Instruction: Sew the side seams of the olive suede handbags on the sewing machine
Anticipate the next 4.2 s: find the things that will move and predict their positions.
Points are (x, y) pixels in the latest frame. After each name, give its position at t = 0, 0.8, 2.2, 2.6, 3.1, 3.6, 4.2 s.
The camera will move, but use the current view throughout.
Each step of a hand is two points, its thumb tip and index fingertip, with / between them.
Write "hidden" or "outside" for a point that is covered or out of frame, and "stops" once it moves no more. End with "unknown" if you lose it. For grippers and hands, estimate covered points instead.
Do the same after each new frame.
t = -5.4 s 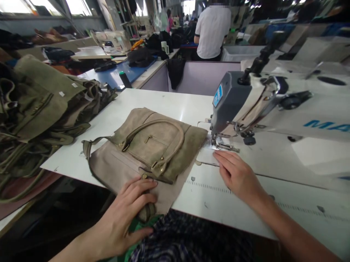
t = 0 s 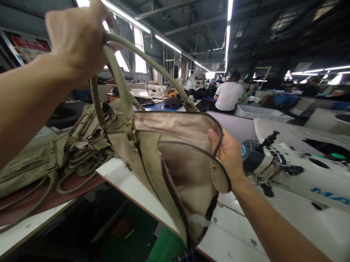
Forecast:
olive suede handbag: (167, 164) (167, 200) (168, 199) (169, 198) (170, 198) (168, 198) (188, 176)
right hand: (207, 134)/(201, 137) (209, 191)/(207, 183) (216, 228)/(210, 216) (213, 219)/(206, 217) (216, 227)/(206, 218) (216, 239)/(203, 220) (234, 204)/(223, 200)

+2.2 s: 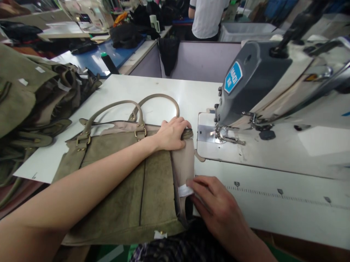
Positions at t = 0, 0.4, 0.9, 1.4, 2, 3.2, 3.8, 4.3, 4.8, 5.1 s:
olive suede handbag: (129, 182) (130, 181) (131, 180) (130, 180) (158, 141) (160, 160) (153, 157) (155, 189) (156, 174) (153, 171)
left hand: (181, 141)/(190, 129) (187, 142)/(188, 131) (190, 143)/(185, 132) (188, 140)/(183, 134) (205, 118)/(202, 114) (209, 125)/(209, 123) (182, 171)/(194, 174) outside (192, 189)/(190, 191) (186, 187)/(189, 193)
right hand: (196, 193)/(188, 183) (190, 186)/(183, 186) (196, 192)/(183, 187) (196, 204)/(180, 189) (217, 159)/(204, 157) (229, 178)/(211, 170) (223, 175)/(207, 162) (226, 249)/(208, 233) (227, 235)/(207, 228) (232, 224)/(210, 212)

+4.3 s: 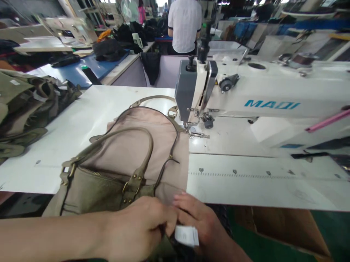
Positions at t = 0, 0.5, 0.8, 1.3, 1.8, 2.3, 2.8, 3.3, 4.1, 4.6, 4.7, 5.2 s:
olive suede handbag: (123, 178) (125, 166) (123, 163) (123, 164) (124, 160) (125, 160) (122, 165) (129, 153) (136, 129) (129, 146) (127, 149) (126, 155)
left hand: (155, 235)/(170, 244) (162, 178)/(160, 181) (156, 177)/(159, 183) (159, 172)/(172, 168) (159, 163)/(182, 149) (165, 168)/(180, 165) (175, 177)/(182, 169) (177, 158)/(184, 153) (175, 122)/(173, 128) (174, 197)/(168, 190) (176, 185)/(174, 184) (172, 187)/(170, 187)
right hand: (182, 218)/(169, 209) (183, 208)/(168, 204) (187, 198)/(170, 192) (185, 185)/(170, 176) (172, 190)/(166, 184) (175, 192)/(168, 187) (184, 196)/(175, 198) (195, 178)/(183, 170) (189, 147)/(180, 148) (188, 149)/(180, 144) (190, 152)/(182, 143) (194, 160)/(185, 159)

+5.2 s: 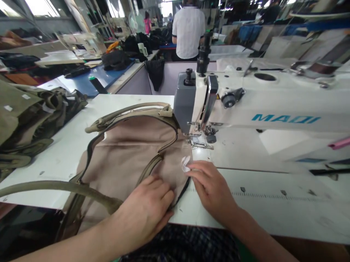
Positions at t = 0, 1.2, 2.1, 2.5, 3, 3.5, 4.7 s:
olive suede handbag: (123, 171) (127, 174) (131, 173) (132, 173) (132, 163) (135, 165) (136, 158)
left hand: (171, 207)/(169, 208) (164, 164)/(185, 154) (163, 162)/(185, 151) (164, 160)/(185, 151) (169, 149)/(186, 143) (183, 212)/(170, 196) (171, 165)/(173, 165)
right hand: (196, 177)/(186, 175) (188, 193)/(180, 189) (189, 178)/(184, 180) (192, 180)/(184, 180) (195, 174)/(182, 167) (198, 174)/(181, 164) (174, 208)/(167, 209)

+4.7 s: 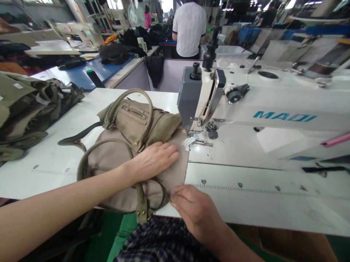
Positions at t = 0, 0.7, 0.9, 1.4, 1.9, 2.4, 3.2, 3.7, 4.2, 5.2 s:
olive suede handbag: (137, 153) (137, 158) (138, 156) (139, 144) (146, 130) (148, 120) (56, 171) (69, 184) (51, 171) (63, 179)
left hand: (171, 161)/(173, 161) (178, 161)/(188, 152) (179, 157)/(188, 148) (179, 194)/(182, 170) (174, 171)/(182, 156) (180, 150)/(184, 139) (80, 237)/(96, 228) (131, 145)/(132, 139) (124, 118)/(119, 120) (147, 142)/(141, 136)
right hand: (175, 202)/(167, 203) (183, 202)/(177, 205) (188, 191)/(182, 193) (191, 175)/(183, 175) (191, 165)/(181, 159) (191, 163)/(186, 150) (144, 162)/(135, 150) (167, 181)/(157, 176) (124, 196)/(115, 202) (122, 214)/(114, 208)

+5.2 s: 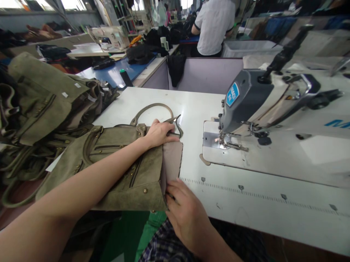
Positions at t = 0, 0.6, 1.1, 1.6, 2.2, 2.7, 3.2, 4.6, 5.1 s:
olive suede handbag: (118, 167) (136, 168) (166, 149) (169, 152) (168, 151) (174, 146) (157, 171) (158, 185) (158, 186)
left hand: (179, 141)/(172, 134) (189, 138)/(184, 137) (214, 133)/(213, 129) (216, 134)/(214, 133) (214, 131)/(213, 132) (196, 136)/(209, 140) unknown
right hand: (168, 206)/(159, 198) (190, 200)/(179, 200) (218, 185)/(208, 191) (225, 191)/(213, 186) (224, 186)/(213, 188) (228, 186)/(214, 187) (228, 201)/(211, 191) (225, 214)/(214, 207) (230, 225)/(214, 208)

